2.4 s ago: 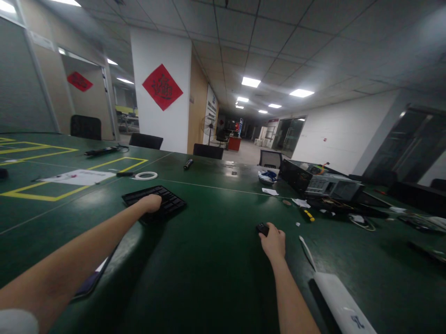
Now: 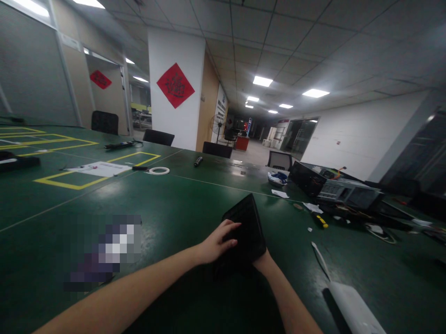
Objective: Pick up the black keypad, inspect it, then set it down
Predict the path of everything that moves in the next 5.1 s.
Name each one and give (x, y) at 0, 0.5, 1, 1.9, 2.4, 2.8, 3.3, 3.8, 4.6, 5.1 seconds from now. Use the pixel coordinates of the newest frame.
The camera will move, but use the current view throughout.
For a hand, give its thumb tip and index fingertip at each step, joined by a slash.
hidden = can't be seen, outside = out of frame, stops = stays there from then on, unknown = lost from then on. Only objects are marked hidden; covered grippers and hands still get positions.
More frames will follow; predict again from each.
black ribbed keypad panel: (242, 235) (242, 236) (243, 237) (243, 237) (243, 236) (242, 236) (241, 236) (221, 209) (187, 207) (187, 207)
small black handheld device: hidden hidden hidden hidden hidden hidden hidden (256, 228) (270, 232) (270, 231)
left hand: (237, 242)/(243, 226) (214, 219)/(216, 217) (228, 225)/(225, 226) (227, 233)/(227, 239) (229, 230)/(228, 235) (227, 227)/(228, 228) (232, 241)/(231, 224) (210, 213)/(208, 207) (130, 196)/(137, 188) (125, 201)/(123, 206)

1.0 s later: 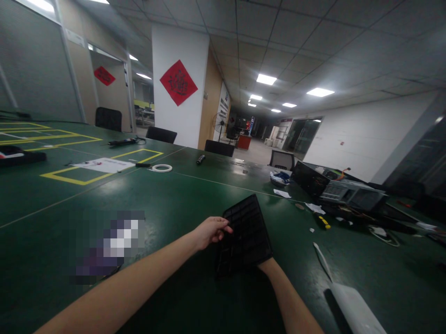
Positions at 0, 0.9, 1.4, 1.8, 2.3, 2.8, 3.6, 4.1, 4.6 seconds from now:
black ribbed keypad panel: (245, 236) (245, 236) (245, 234) (244, 235) (243, 235) (224, 208) (189, 204) stops
small black handheld device: hidden hidden hidden hidden hidden (258, 227) (272, 231) stops
left hand: (231, 223)/(228, 225) (230, 232)/(229, 238) (231, 229)/(230, 233) (229, 225)/(231, 226) (234, 239)/(234, 223) (213, 211)/(211, 205) (134, 193)/(141, 184) (128, 197)/(126, 202) (142, 183)/(145, 183)
right hand: (247, 233)/(238, 231) (245, 239)/(242, 236) (246, 238)/(240, 236) (244, 240)/(241, 239) (246, 235)/(240, 230) (256, 235)/(260, 213) (271, 235)/(279, 219) stops

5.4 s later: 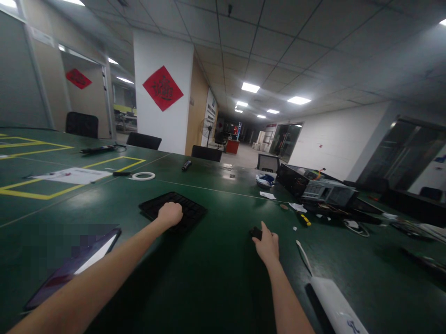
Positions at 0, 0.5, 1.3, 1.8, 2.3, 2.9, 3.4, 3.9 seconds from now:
black ribbed keypad panel: (174, 211) (205, 213) (221, 231) (227, 241) stops
small black handheld device: (256, 234) (239, 234) (235, 244) hidden hidden hidden hidden hidden
left hand: (182, 214)/(178, 213) (202, 219)/(203, 210) (215, 235)/(221, 221) (219, 246)/(226, 232) (206, 233)/(212, 224) (214, 229)/(212, 235) (207, 236)/(211, 231) (205, 242)/(211, 245)
right hand: (256, 238)/(263, 222) (237, 239)/(236, 225) (223, 246)/(223, 233) unknown

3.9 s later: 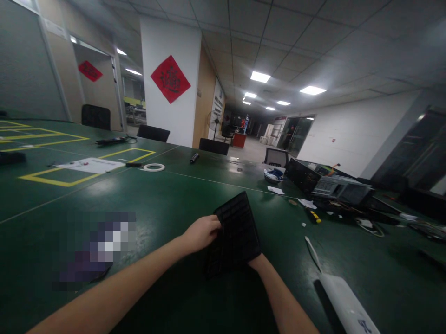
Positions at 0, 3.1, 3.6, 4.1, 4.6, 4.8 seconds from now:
black ribbed keypad panel: (235, 235) hidden (182, 199) (230, 226) (237, 235) (235, 237)
right hand: (235, 231)/(229, 227) (256, 229)/(264, 216) (254, 230)/(259, 218) (232, 239)/(231, 226) (235, 239)/(231, 232) (235, 239)/(231, 232)

